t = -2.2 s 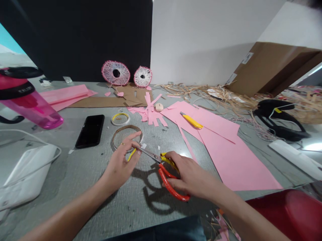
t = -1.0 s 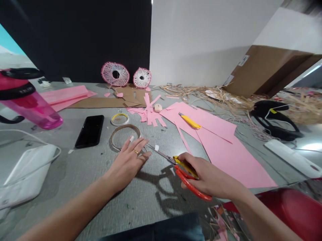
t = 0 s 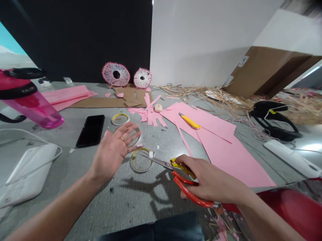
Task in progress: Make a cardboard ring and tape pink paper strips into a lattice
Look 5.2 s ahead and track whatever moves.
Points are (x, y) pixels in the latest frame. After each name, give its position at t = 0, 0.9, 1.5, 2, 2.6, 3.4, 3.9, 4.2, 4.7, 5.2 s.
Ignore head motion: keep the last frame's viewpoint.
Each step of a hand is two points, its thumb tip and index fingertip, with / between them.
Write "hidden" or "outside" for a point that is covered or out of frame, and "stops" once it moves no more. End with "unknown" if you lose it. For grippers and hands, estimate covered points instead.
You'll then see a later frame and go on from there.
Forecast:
red and yellow scissors: (175, 171) (170, 174) (168, 176) (169, 178) (184, 155) (175, 159) (175, 159) (175, 159) (178, 154) (176, 167)
white tape roll with yellow core: (141, 161) (141, 161) (141, 161) (141, 161) (146, 154) (147, 138) (148, 139) (148, 139) (146, 141) (140, 156)
left hand: (109, 126)/(134, 122) (143, 159)/(142, 128) (144, 158)/(146, 131) (138, 148)/(137, 125) (147, 161)/(146, 164) (139, 147)/(139, 149) (139, 148)/(140, 150) (140, 148)/(141, 150) (140, 149)/(141, 152) (131, 138)/(134, 126)
right hand: (181, 189)/(175, 169) (178, 191)/(174, 177) (175, 193)/(173, 179) (177, 195)/(172, 178) (185, 171)/(185, 158) (178, 176)/(176, 155) (179, 169)/(176, 157) (178, 168)/(177, 157) (182, 164)/(181, 156) (184, 179)/(178, 164)

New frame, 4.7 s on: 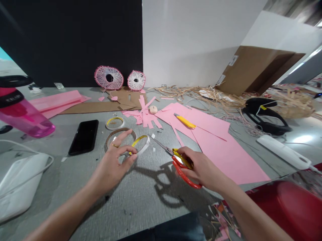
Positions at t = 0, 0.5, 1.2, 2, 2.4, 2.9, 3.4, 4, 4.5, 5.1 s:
red and yellow scissors: (174, 156) (173, 169) (167, 176) (167, 179) (187, 159) (182, 151) (150, 156) (166, 137) (158, 144) (159, 144)
white tape roll with yellow core: (140, 145) (135, 161) (135, 161) (135, 161) (135, 161) (141, 148) (144, 156) (147, 154) (137, 151) (137, 160)
left hand: (136, 154)/(137, 157) (125, 143)/(128, 130) (136, 158)/(133, 133) (131, 150)/(128, 129) (136, 157)/(138, 153) (137, 156)/(137, 159) (142, 162)/(138, 166) (137, 157)/(143, 165) (140, 160)/(141, 166) (140, 161)/(141, 166)
right hand: (178, 166)/(177, 158) (181, 181)/(175, 166) (176, 189)/(172, 179) (175, 190)/(172, 181) (185, 170)/(185, 162) (176, 162)/(182, 155) (149, 166)/(151, 152) (156, 147)/(162, 145) (150, 156)/(157, 146) (152, 155)/(158, 145)

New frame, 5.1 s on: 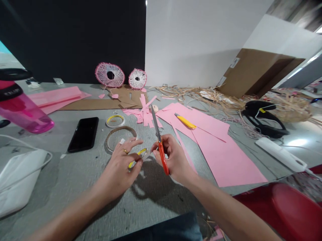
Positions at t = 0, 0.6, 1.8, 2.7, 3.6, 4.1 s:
red and yellow scissors: (160, 143) (166, 160) (165, 159) (170, 166) (167, 169) (177, 154)
white tape roll with yellow core: (138, 158) (136, 142) (136, 143) (136, 153) stops
left hand: (140, 159)/(141, 165) (133, 150)/(138, 153) (135, 150)/(138, 154) (122, 142)/(131, 130) (139, 152)/(135, 135) (137, 156)/(138, 155)
right hand: (153, 153)/(159, 144) (163, 172)/(167, 157) (163, 168)/(171, 161) (171, 174)/(175, 165) (170, 176)/(171, 167) (174, 162)/(181, 158)

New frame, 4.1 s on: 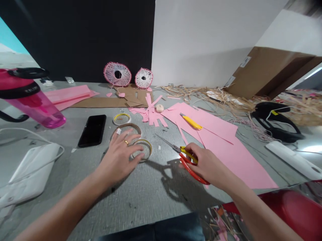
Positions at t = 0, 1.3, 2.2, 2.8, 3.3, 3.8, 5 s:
red and yellow scissors: (182, 153) (168, 142) (172, 154) (172, 151) (168, 153) (170, 153) (177, 151)
white tape roll with yellow core: (141, 151) (149, 152) (142, 137) (139, 135) (142, 137) (143, 137) (143, 145)
left hand: (142, 153)/(143, 152) (149, 160)/(147, 165) (140, 145)/(140, 148) (136, 142)/(137, 146) (141, 146)/(141, 148) (141, 145)/(141, 149) (143, 152)/(143, 154)
right hand: (178, 161)/(186, 157) (161, 154)/(166, 144) (168, 165)/(172, 150) (167, 161)/(172, 147) (165, 161)/(170, 149) (166, 163)/(171, 152) (171, 160)/(180, 154)

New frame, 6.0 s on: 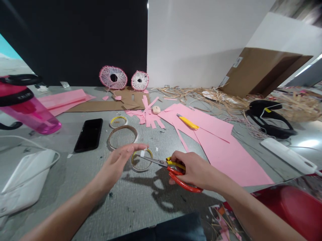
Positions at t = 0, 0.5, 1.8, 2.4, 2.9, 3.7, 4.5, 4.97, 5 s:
red and yellow scissors: (169, 167) (168, 168) (185, 151) (160, 146) (159, 146) (157, 146) (171, 152) (167, 155) (167, 155)
white tape roll with yellow core: (142, 159) (142, 159) (142, 159) (143, 157) (142, 161) (144, 159) (137, 141) stops
left hand: (134, 145)/(146, 149) (140, 149)/(140, 137) (143, 171)/(141, 171) (146, 162)/(145, 165) (147, 166)/(146, 169) (147, 164)/(148, 167) (136, 148)/(135, 154) (139, 149)/(139, 154) (139, 149)/(139, 154)
right hand: (169, 179)/(174, 168) (171, 177)/(173, 169) (179, 159)/(187, 155) (155, 156)/(160, 149) (153, 158)/(159, 148) (152, 157)/(157, 149) (167, 164)/(171, 153) (163, 166)/(167, 154) (163, 166)/(167, 154)

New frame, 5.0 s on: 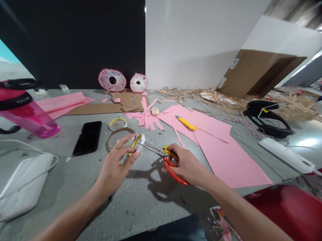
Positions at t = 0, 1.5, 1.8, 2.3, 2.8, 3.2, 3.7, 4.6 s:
red and yellow scissors: (166, 157) (172, 164) (168, 168) (167, 169) (168, 175) (184, 153) (175, 143) (158, 154)
white tape roll with yellow core: (137, 144) (135, 184) (135, 184) (135, 184) (135, 184) (140, 184) (148, 151) (153, 158)
left hand: (138, 152)/(138, 156) (132, 146)/(132, 135) (136, 153)/(135, 137) (139, 155)/(138, 139) (131, 149)/(130, 134) (143, 185)/(139, 180) (138, 158)/(138, 161) (144, 158)/(144, 163)
right hand: (162, 168)/(167, 156) (173, 172)/(175, 165) (172, 175)/(171, 167) (171, 175)/(170, 167) (173, 181)/(173, 175) (176, 159)/(183, 156) (167, 152)/(174, 145) (156, 161)/(157, 149)

